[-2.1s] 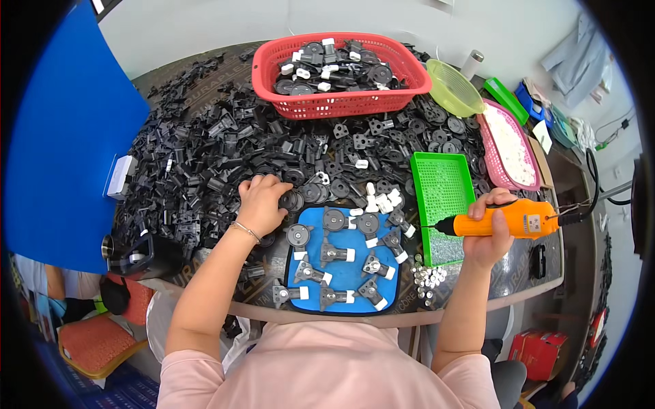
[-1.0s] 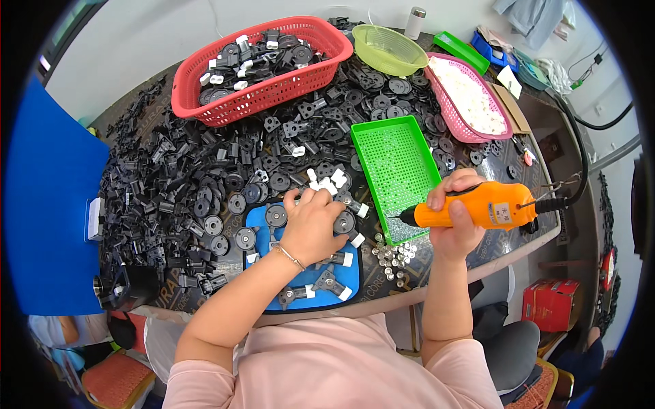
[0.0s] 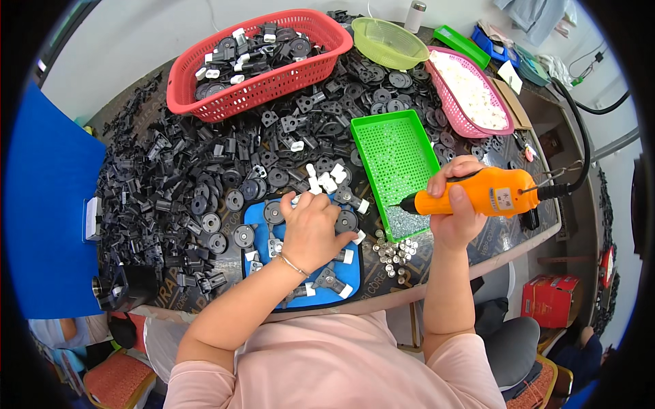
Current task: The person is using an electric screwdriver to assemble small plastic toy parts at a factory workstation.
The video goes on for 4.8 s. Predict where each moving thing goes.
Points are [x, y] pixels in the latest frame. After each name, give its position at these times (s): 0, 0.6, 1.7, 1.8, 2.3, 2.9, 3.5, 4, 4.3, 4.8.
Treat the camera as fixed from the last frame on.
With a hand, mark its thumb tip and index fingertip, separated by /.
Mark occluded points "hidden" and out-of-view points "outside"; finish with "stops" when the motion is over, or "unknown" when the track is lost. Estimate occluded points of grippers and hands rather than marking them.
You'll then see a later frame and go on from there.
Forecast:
orange electric screwdriver: [479, 194] [479, 197] [454, 170] [452, 170] [449, 175] [475, 180] [437, 189] [398, 182] [385, 185] [461, 181]
left hand: [350, 238]/[338, 215] [344, 247]/[333, 223] [349, 236]/[335, 216] [348, 236]/[335, 216] [348, 235]/[334, 215] [349, 235]/[334, 218] [349, 236]/[335, 221] [351, 235]/[337, 221] [352, 231]/[338, 218] [302, 219]/[289, 198]
right hand: [452, 189]/[459, 170] [457, 191]/[462, 171] [418, 165]/[432, 153] [417, 164]/[431, 153] [411, 170]/[422, 159] [435, 170]/[451, 157] [382, 193]/[395, 173] [344, 196]/[354, 178] [334, 203]/[341, 186] [452, 179]/[446, 156]

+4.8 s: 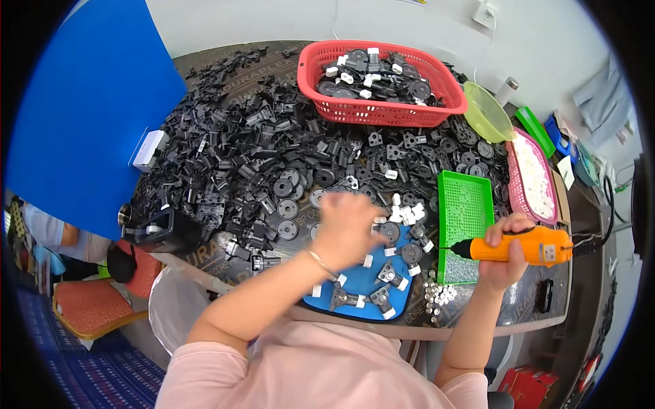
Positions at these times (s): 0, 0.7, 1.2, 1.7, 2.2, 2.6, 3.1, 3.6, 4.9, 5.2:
orange electric screwdriver: [520, 246] [527, 247] [529, 247] [515, 233] [509, 230] [524, 235] [489, 212] [513, 213] [523, 230] [515, 234]
black plastic disc: [318, 197] [378, 218] [421, 229] stops
left hand: [375, 237]/[371, 215] [373, 231]/[371, 207] [421, 241]/[410, 224] [419, 246]/[416, 226] [418, 247]/[417, 224] [419, 247]/[416, 225] [418, 247]/[418, 224] [419, 247]/[415, 225] [412, 232]/[409, 207] [293, 216]/[285, 196]
right hand: [516, 243]/[515, 225] [514, 238]/[519, 227] [513, 237]/[519, 228] [494, 221]/[505, 215] [486, 217]/[497, 212] [496, 218]/[510, 212] [454, 203]/[467, 196] [474, 202]/[486, 190] [508, 216]/[514, 207] [507, 224]/[512, 211]

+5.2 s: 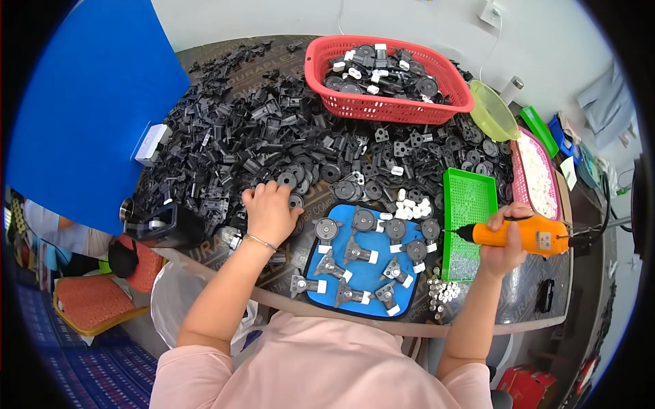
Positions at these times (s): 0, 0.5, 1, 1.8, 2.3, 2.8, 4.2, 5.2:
orange electric screwdriver: [520, 235] [518, 251] [487, 258] [439, 240] [412, 231] [407, 230] [489, 250] [526, 241]
black plastic disc: [295, 201] [306, 205] [356, 250] stops
black plastic disc: [291, 226] [291, 226] [291, 226] [291, 226] [291, 226] [291, 226] [328, 264] [328, 265]
left hand: [299, 211]/[291, 191] [309, 217]/[306, 195] [357, 264]/[356, 240] [354, 268]/[355, 242] [355, 266]/[355, 243] [356, 266]/[354, 245] [332, 280]/[325, 253] [336, 280]/[323, 259]
right hand: [513, 225]/[518, 212] [511, 241]/[514, 224] [462, 257]/[469, 233] [391, 238]/[405, 220] [364, 234]/[371, 223] [365, 248]/[373, 227] [477, 249]/[481, 228] [509, 226]/[519, 219]

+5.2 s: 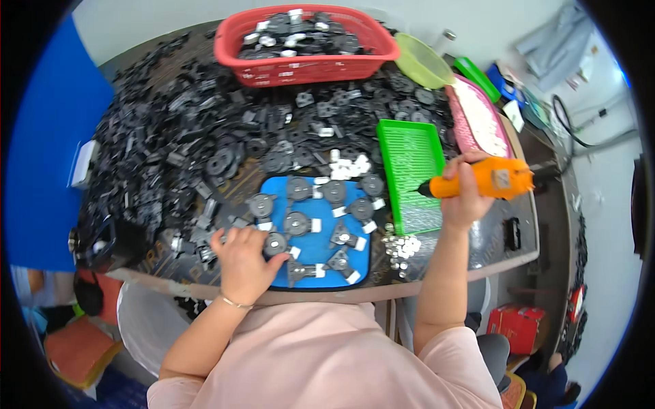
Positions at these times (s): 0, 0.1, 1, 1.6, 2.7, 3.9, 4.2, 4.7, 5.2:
orange electric screwdriver: [483, 179] [478, 178] [474, 180] [354, 215] [484, 183] [482, 196] [482, 195] [477, 191] [478, 191]
black plastic disc: [274, 243] [276, 242] [282, 240] stops
black plastic disc: hidden hidden hidden hidden hidden [245, 265] [252, 267] stops
left hand: [287, 258]/[268, 239] [288, 257]/[269, 237] [290, 255]/[276, 232] [293, 253]/[279, 232] [251, 227]/[237, 208] [260, 272]/[236, 257] [271, 282]/[243, 256] stops
right hand: [462, 166]/[471, 157] [457, 165]/[468, 158] [452, 168]/[462, 162] [295, 228]/[305, 207] [481, 177]/[475, 157] [480, 187]/[479, 171] [478, 186]/[477, 170] [475, 181]/[472, 168] [476, 181]/[475, 167]

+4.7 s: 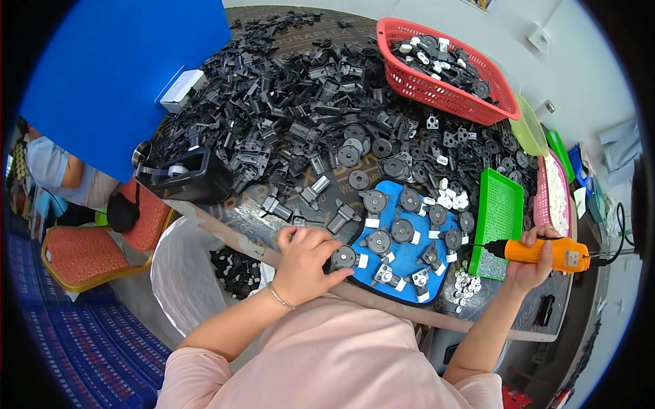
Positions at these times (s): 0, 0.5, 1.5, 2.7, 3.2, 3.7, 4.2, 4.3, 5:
orange electric screwdriver: [545, 254] [546, 254] [540, 241] [532, 256] [441, 242] [429, 241] [560, 261] [558, 269] [560, 282]
black plastic disc: [343, 257] [341, 255] [351, 251] [364, 250] stops
left hand: [349, 274]/[340, 245] [347, 276]/[337, 245] [348, 270]/[344, 240] [360, 269]/[358, 237] [362, 270]/[362, 241] [361, 267]/[359, 243] [362, 256]/[359, 222] [367, 231]/[364, 201] [385, 177]/[387, 155]
right hand: [547, 244]/[548, 233] [548, 245]/[550, 233] [532, 225]/[540, 225] [515, 246]/[519, 230] [381, 248]/[393, 234] [374, 259]/[383, 240] [563, 267]/[562, 248] [562, 269]/[561, 253] [562, 278]/[562, 266]

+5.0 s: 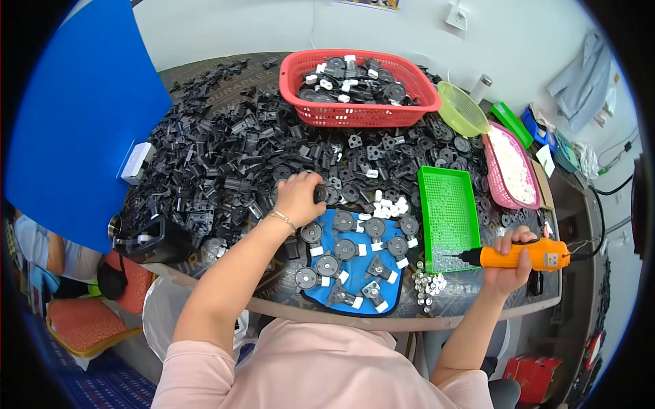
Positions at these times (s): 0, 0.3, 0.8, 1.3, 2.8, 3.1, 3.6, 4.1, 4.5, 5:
orange electric screwdriver: [524, 256] [517, 239] [501, 226] [499, 226] [438, 291] [438, 294] [415, 289] [423, 291] [425, 297] [430, 298]
black plastic disc: [319, 193] [309, 226] [294, 257] [298, 275] [343, 296] [343, 292] stops
left hand: [322, 205]/[319, 184] [314, 237]/[318, 208] [296, 274]/[292, 242] [298, 292]/[294, 275] [347, 313]/[344, 283] [344, 310]/[343, 283] [334, 310]/[343, 286] unknown
right hand: [525, 252]/[523, 239] [502, 225]/[511, 219] [483, 215]/[492, 211] [481, 214]/[490, 210] [405, 301]/[411, 275] [402, 304]/[410, 278] [367, 298]/[378, 277] [373, 298]/[384, 278] [383, 306]/[393, 282] [391, 308]/[400, 282]

